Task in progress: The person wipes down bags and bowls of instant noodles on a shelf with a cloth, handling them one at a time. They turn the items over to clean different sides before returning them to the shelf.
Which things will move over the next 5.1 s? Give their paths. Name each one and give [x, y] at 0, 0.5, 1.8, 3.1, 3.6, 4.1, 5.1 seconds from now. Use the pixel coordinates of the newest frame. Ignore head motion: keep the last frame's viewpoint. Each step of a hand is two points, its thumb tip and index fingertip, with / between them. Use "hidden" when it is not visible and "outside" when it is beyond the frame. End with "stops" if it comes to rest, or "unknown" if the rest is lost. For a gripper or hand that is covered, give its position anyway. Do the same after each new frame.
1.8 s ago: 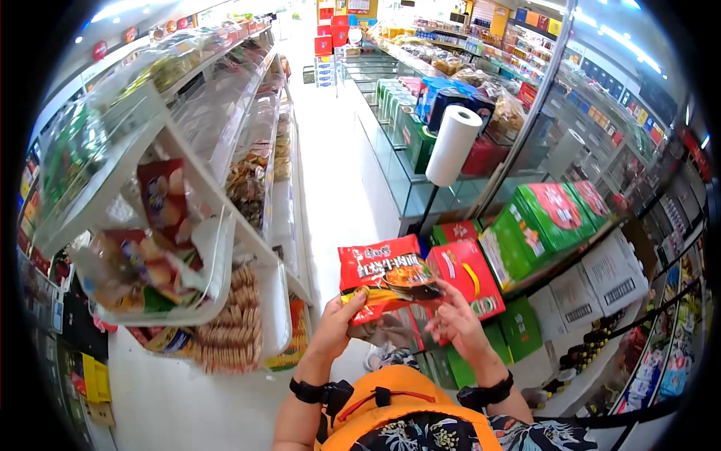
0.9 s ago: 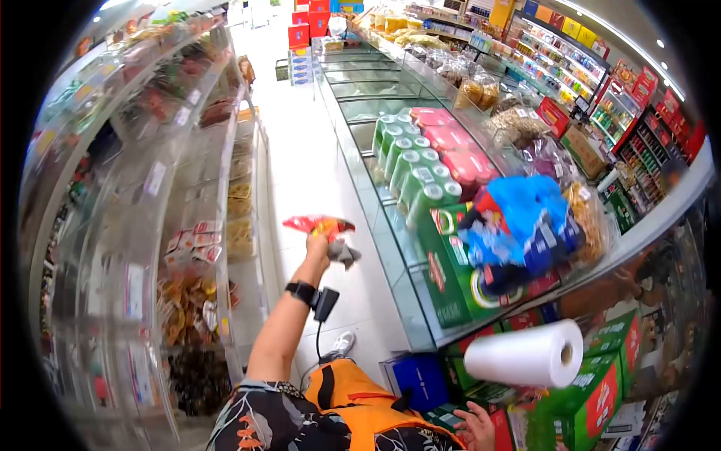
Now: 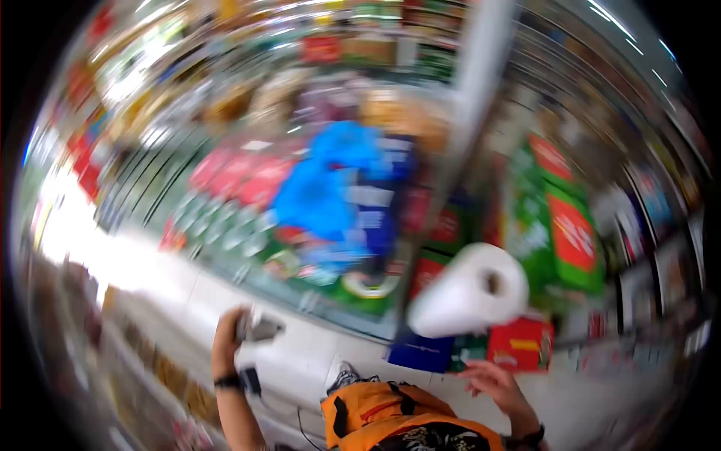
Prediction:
left hand: [240, 310]/[245, 313] [560, 345]/[554, 353] unknown
right hand: [475, 380]/[469, 363] [599, 383]/[595, 370] unknown

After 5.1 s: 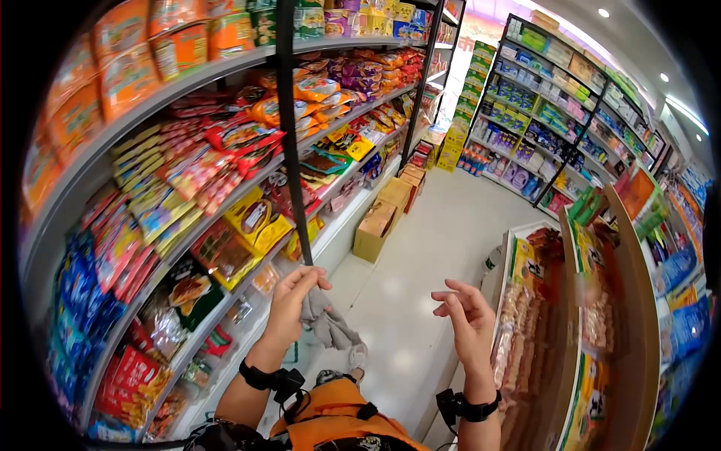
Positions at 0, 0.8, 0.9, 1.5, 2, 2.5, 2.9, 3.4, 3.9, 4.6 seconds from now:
gray cloth: [327, 319] [350, 119] [347, 113] [335, 116] [379, 93] [403, 89] [412, 85] [407, 93] [400, 93] [422, 106]
orange noodle bag: hidden [393, 55] [393, 55] [389, 56] [390, 56] [388, 58] [409, 61] [402, 79] stops
left hand: [314, 273]/[324, 275] [331, 96]/[317, 97] [327, 91]/[317, 92] [319, 100]/[309, 101] [367, 86]/[360, 85] [396, 85]/[391, 84] [409, 82]/[391, 74] [398, 81]/[395, 84] [400, 83]/[394, 86] [411, 91]/[400, 96]
right hand: [451, 296]/[448, 283] [415, 73]/[417, 65] [407, 67]/[410, 57] [392, 65]/[394, 57] [397, 58]/[396, 53] [395, 56]/[392, 54] [424, 54]/[415, 55] [411, 69]/[404, 74] stops

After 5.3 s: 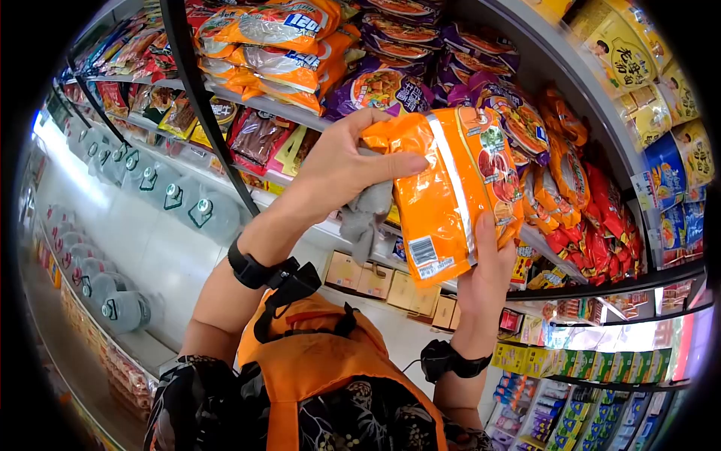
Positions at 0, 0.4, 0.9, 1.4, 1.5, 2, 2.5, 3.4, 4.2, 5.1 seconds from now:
gray cloth: [365, 214] [398, 257] [404, 252] [349, 204] [347, 241] [383, 263] [392, 262] [396, 263] [434, 228] hidden
orange noodle bag: [451, 189] [493, 143] [488, 140] [463, 205] [452, 221] [448, 194] [452, 196] [444, 193] [510, 258] [582, 169]
left hand: [422, 160]/[406, 130] [443, 211]/[446, 203] [443, 209]/[449, 199] [382, 156]/[394, 146] [393, 197]/[405, 175] [416, 222]/[416, 201] [420, 221]/[420, 203] [409, 221]/[410, 205] [470, 219]/[470, 155] [574, 209]/[574, 169]
right hand: [492, 217]/[489, 198] [513, 185]/[501, 168] [516, 174]/[496, 163] [498, 196]/[504, 180] [480, 202]/[481, 190] [509, 181]/[501, 188] [514, 173]/[497, 181] [526, 179]/[506, 183] [556, 279]/[561, 222] [602, 184]/[604, 169]

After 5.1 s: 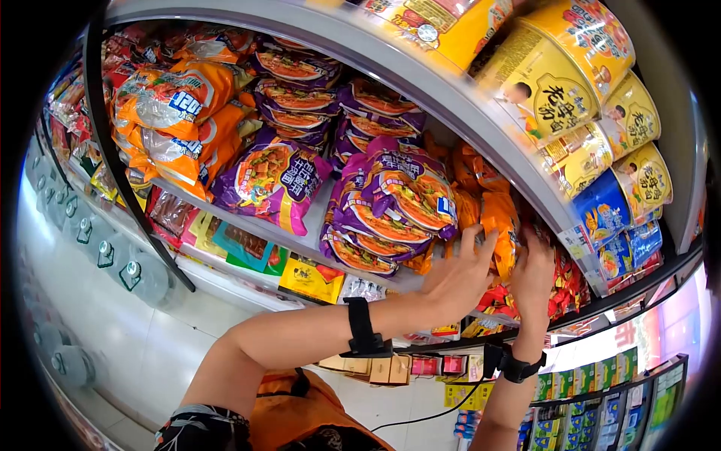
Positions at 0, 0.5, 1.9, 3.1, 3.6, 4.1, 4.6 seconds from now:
gray cloth: hidden hidden hidden [304, 363] [320, 379] [289, 340] [290, 343]
orange noodle bag: [499, 231] [483, 239] hidden [504, 237] stops
orange noodle bag: [479, 169] [469, 170] [509, 286] [371, 382] [382, 311] [364, 302] [364, 302]
left hand: [488, 279]/[487, 235] [452, 288]/[488, 247] [434, 293]/[444, 276] [355, 357]/[366, 338] [348, 337]/[350, 336] [330, 309]/[329, 297] [327, 312]/[328, 300]
right hand: [524, 243]/[526, 225] [461, 177]/[464, 157] [538, 358]/[549, 339] [419, 360]/[407, 356] [441, 350]/[429, 328] [414, 353]/[407, 341] [416, 352]/[407, 341]

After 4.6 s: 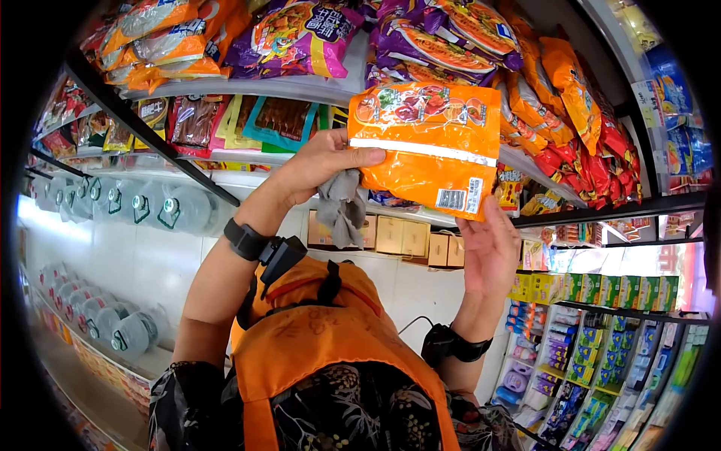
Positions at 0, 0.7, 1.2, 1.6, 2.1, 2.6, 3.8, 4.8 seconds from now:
gray cloth: [341, 206] [360, 221] [413, 220] [437, 165] [517, 62] [557, 58] [441, 215] [390, 205]
orange noodle bag: [426, 147] [467, 182] [521, 124] [513, 51] [545, 12] hidden [531, 6] [531, 6]
purple noodle bag: [471, 25] [471, 25] [471, 25] [471, 25] [471, 25] [471, 25] [471, 25] [539, 98]
left hand: [384, 155]/[382, 149] [404, 147]/[414, 124] [495, 132]/[490, 117] [494, 23]/[485, 37] outside/[543, 11] outside [518, 142]/[515, 134] [399, 81]/[401, 41]
right hand: [495, 204]/[483, 191] [519, 220]/[544, 162] [577, 197]/[577, 164] [592, 162]/[618, 136] [567, 98]/[577, 72] [576, 113]/[581, 85] [569, 89]/[582, 64] [594, 147]/[587, 123]

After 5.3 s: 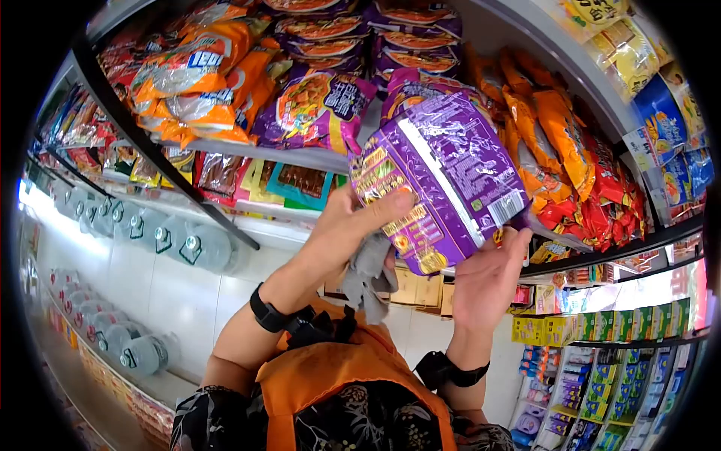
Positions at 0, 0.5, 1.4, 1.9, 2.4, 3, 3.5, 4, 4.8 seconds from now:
gray cloth: [370, 276] [325, 249] [322, 231] [321, 232] [323, 230] [340, 270] [300, 205] [309, 222] [304, 163]
purple noodle bag: [442, 183] [404, 185] [393, 182] [386, 183] [383, 184] [420, 213] [461, 99] [458, 86] [458, 86]
purple noodle bag: [315, 109] [315, 109] [315, 109] [315, 109] [315, 109] [315, 109] [315, 109] [329, 131] [312, 101]
left hand: [411, 199]/[411, 188] [360, 168]/[369, 171] [350, 159]/[360, 159] [344, 158]/[359, 160] [340, 162]/[354, 158] [365, 194]/[383, 182] [274, 136]/[280, 144] [302, 158]/[308, 155] [276, 109]/[297, 118]
right hand: [518, 228]/[499, 202] [497, 222]/[470, 207] [475, 228]/[449, 207] [470, 230]/[440, 209] [464, 234]/[433, 209] [427, 264]/[445, 223] [472, 129]/[477, 72] [384, 218]/[413, 159] [354, 78]/[377, 30]

